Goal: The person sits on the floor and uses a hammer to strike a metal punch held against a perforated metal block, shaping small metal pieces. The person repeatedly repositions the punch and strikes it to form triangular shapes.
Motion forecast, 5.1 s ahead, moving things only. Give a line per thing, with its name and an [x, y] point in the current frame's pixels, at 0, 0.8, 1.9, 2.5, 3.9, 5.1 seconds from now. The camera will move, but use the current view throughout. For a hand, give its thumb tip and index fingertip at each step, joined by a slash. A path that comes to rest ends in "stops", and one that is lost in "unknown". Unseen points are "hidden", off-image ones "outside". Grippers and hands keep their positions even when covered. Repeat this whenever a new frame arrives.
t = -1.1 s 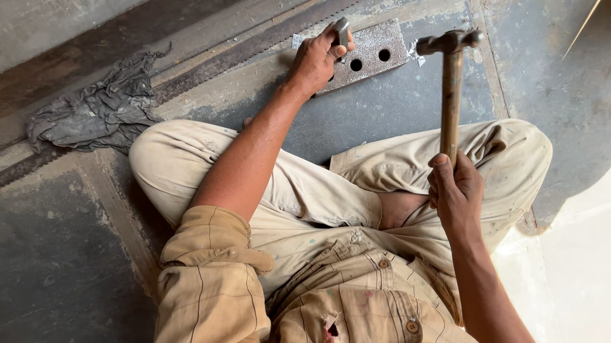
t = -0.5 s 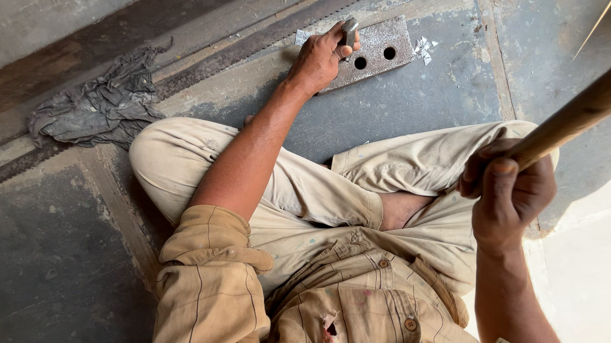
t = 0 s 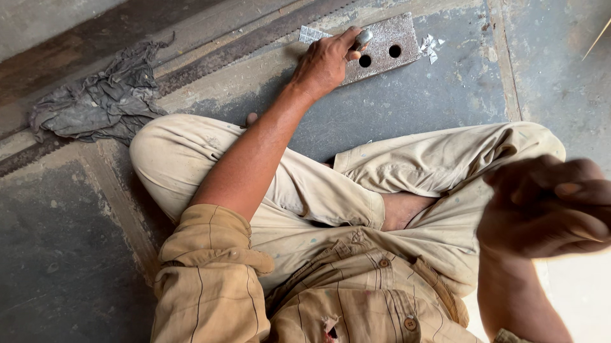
ball-peen hammer with wooden handle: [465, 146] [379, 159] [368, 183] [368, 183] [372, 178] [388, 110]
short steel punch: [361, 41] [344, 28] [346, 36] [345, 33] [327, 18] [304, 37]
thin shiny metal strip: [313, 36] [313, 36] [313, 36] hidden [342, 23] [327, 62]
left hand: [349, 49]/[360, 31] [353, 41]/[351, 31] [354, 40]/[352, 31] [343, 29]/[347, 23] [326, 36]/[324, 11] [318, 63]/[297, 50]
right hand: [537, 177]/[513, 163] [389, 189]/[383, 209] [490, 158]/[498, 139] [375, 184]/[383, 165] [366, 199]/[380, 169] [389, 163]/[402, 139]

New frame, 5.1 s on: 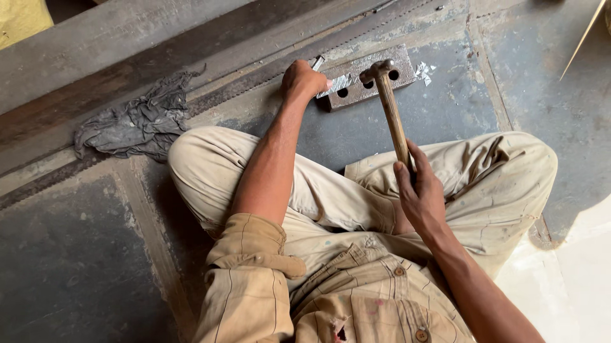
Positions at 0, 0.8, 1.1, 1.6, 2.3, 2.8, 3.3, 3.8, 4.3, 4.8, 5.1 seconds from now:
ball-peen hammer with wooden handle: [393, 122] [399, 100] [391, 109] [382, 116] [376, 119] [384, 117] [389, 113] [387, 109] [395, 103] stops
short steel punch: [316, 65] [317, 64] [317, 65] [317, 63] [315, 65] [322, 80] [302, 62] [292, 66] stops
thin shiny metal strip: [337, 84] [337, 84] [337, 83] [339, 82] [328, 83] [339, 98] [329, 92] [335, 79] stops
left hand: [329, 85]/[310, 76] [329, 85]/[312, 78] [329, 84]/[313, 79] [328, 84]/[312, 78] [329, 78]/[313, 70] [334, 98]/[321, 84] [326, 65]/[313, 65] [316, 63]/[306, 68] stops
right hand: [398, 166]/[408, 145] [391, 143]/[408, 120] [388, 150]/[401, 127] [385, 153]/[397, 131] [382, 147]/[382, 141] [386, 145]/[391, 129] [388, 145]/[395, 128] [383, 146]/[396, 124] [386, 142]/[402, 118] [385, 152]/[398, 129] [389, 148]/[406, 126]

